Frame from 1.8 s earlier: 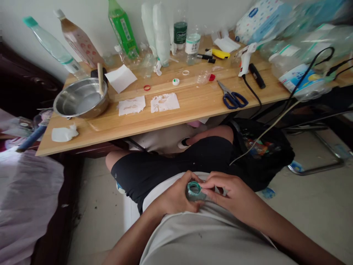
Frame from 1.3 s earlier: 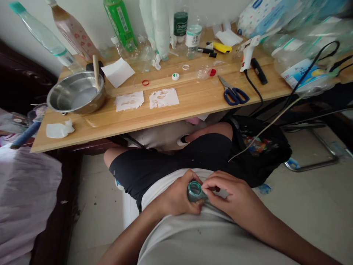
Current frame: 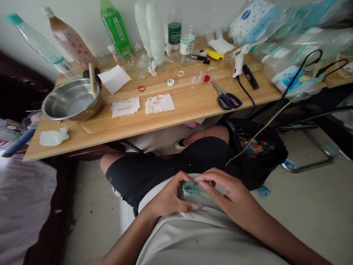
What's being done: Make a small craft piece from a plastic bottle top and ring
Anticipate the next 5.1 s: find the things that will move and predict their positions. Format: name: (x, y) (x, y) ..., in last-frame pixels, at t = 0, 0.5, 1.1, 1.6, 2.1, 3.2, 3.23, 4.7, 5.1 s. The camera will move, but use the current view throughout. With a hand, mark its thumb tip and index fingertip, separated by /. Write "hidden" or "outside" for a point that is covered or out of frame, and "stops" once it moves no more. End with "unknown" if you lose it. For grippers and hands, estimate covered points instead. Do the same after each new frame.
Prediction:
clear plastic bottle top with teal ring: (190, 192) (193, 190) (193, 195) (183, 187) (181, 182) (183, 185) (183, 186) (186, 196) (187, 197)
left hand: (198, 210)/(192, 187) (210, 210)/(199, 181) (199, 207)/(197, 186) (191, 201)/(185, 181) (177, 176)/(185, 167) (191, 196)/(190, 179) (192, 198)/(190, 180) (194, 205)/(195, 192) (195, 207)/(195, 195)
right hand: (204, 183)/(196, 182) (205, 186)/(197, 189) (204, 190)/(197, 194) (207, 184)/(198, 173) (202, 181)/(198, 183) (189, 185)/(183, 183) (189, 186)/(184, 185) (196, 194)/(196, 207) (195, 197)/(196, 208)

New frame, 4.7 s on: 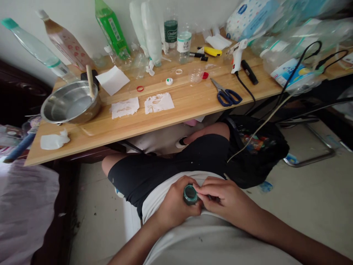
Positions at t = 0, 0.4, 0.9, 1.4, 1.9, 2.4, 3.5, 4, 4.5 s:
clear plastic bottle top with teal ring: (190, 194) (191, 196) (191, 195) (193, 200) (189, 196) (188, 191) (174, 192) (181, 180) (177, 181)
left hand: (198, 203)/(199, 190) (200, 205)/(199, 193) (198, 205)/(199, 192) (201, 209)/(203, 196) (195, 206)/(199, 193) (192, 200)/(196, 186) (163, 184)/(175, 161) (185, 186)/(183, 169) (186, 184)/(174, 167)
right hand: (200, 192)/(201, 205) (199, 195)/(201, 206) (201, 193)/(205, 207) (203, 198)/(197, 203) (198, 196)/(194, 200) (198, 192)/(198, 200) (190, 199)/(194, 193) (193, 193)/(186, 176) (192, 207)/(188, 181)

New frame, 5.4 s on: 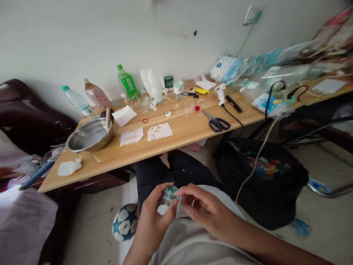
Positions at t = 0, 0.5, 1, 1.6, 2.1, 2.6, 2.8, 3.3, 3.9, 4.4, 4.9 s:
clear plastic bottle top with teal ring: (169, 198) (160, 188) (168, 191) (165, 176) (151, 169) (139, 164) (136, 168) (140, 176) (149, 146) (154, 148) (155, 147)
yellow utility knife: (201, 91) (201, 91) (201, 91) (201, 91) (195, 107) (182, 137) (174, 157) (182, 194) (171, 156) (174, 154) (170, 155)
left hand: (175, 198)/(172, 186) (165, 186)/(157, 171) (167, 185)/(166, 179) (164, 178)/(162, 170) unknown
right hand: (185, 207)/(175, 197) (208, 149)/(201, 137) (211, 126)/(209, 124) (194, 90)/(197, 86) unknown

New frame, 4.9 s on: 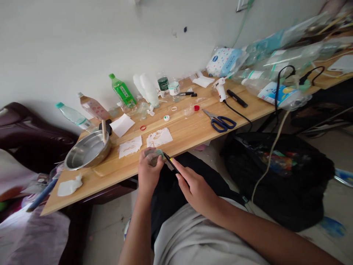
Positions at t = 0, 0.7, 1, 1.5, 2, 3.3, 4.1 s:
clear plastic bottle top with teal ring: (155, 157) (156, 156) (155, 156) (155, 155) (154, 155) (152, 201) (151, 188)
yellow utility knife: (172, 164) (172, 165) (172, 166) (171, 162) (171, 163) (185, 138) (192, 203)
left hand: (160, 155)/(162, 156) (160, 154)/(163, 156) (159, 154)/(163, 157) (160, 154)/(163, 157) (160, 154)/(163, 158) (160, 206)/(162, 195) (160, 189)/(158, 181)
right hand: (179, 177)/(172, 160) (179, 177)/(172, 160) (180, 179)/(172, 163) (179, 172)/(172, 156) (180, 177)/(173, 159) (187, 143)/(184, 134) (194, 215)/(177, 198)

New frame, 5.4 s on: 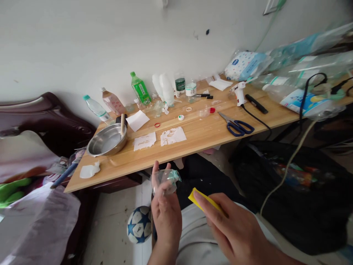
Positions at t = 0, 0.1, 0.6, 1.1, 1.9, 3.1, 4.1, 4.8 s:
clear plastic bottle top with teal ring: (167, 181) (166, 180) (170, 151) stops
yellow utility knife: (206, 203) (206, 204) (191, 163) (189, 158) (187, 157) stops
left hand: (163, 189)/(176, 179) (163, 186)/(176, 176) (174, 156)/(176, 152) (174, 151)/(176, 151) stops
right hand: (212, 215)/(195, 192) (213, 216)/(195, 193) (196, 174)/(189, 156) (194, 168)/(188, 152) (193, 168)/(187, 152) (190, 172)/(186, 153) (189, 173)/(186, 155) (190, 175)/(186, 156)

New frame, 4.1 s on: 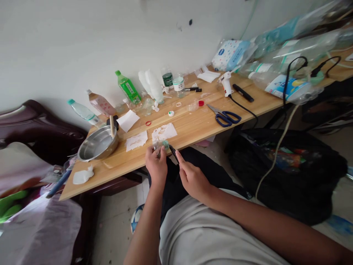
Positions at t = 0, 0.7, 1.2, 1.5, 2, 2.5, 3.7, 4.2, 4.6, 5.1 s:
clear plastic bottle top with teal ring: (161, 148) (161, 148) (161, 147) (156, 149) (144, 180) (142, 192) (162, 193) (159, 183) (151, 156) (152, 153)
yellow utility knife: (175, 154) (175, 154) (178, 161) (182, 160) (185, 128) (184, 135) (184, 135) (187, 130) (185, 150) (170, 158)
left hand: (163, 147)/(166, 148) (163, 147)/(167, 147) (163, 146)/(168, 148) (159, 150)/(163, 148) (142, 182)/(150, 168) (153, 197)/(156, 186) (168, 198)/(175, 190) (160, 185)/(167, 179) (155, 155)/(145, 145) (156, 154)/(151, 149)
right hand: (182, 169)/(176, 151) (182, 170)/(176, 152) (181, 174)/(173, 158) (191, 170)/(184, 155) (191, 132)/(183, 125) (164, 190)/(158, 189) (176, 190)/(182, 193) (193, 132)/(192, 128) (189, 154)/(182, 142) (176, 168)/(170, 152)

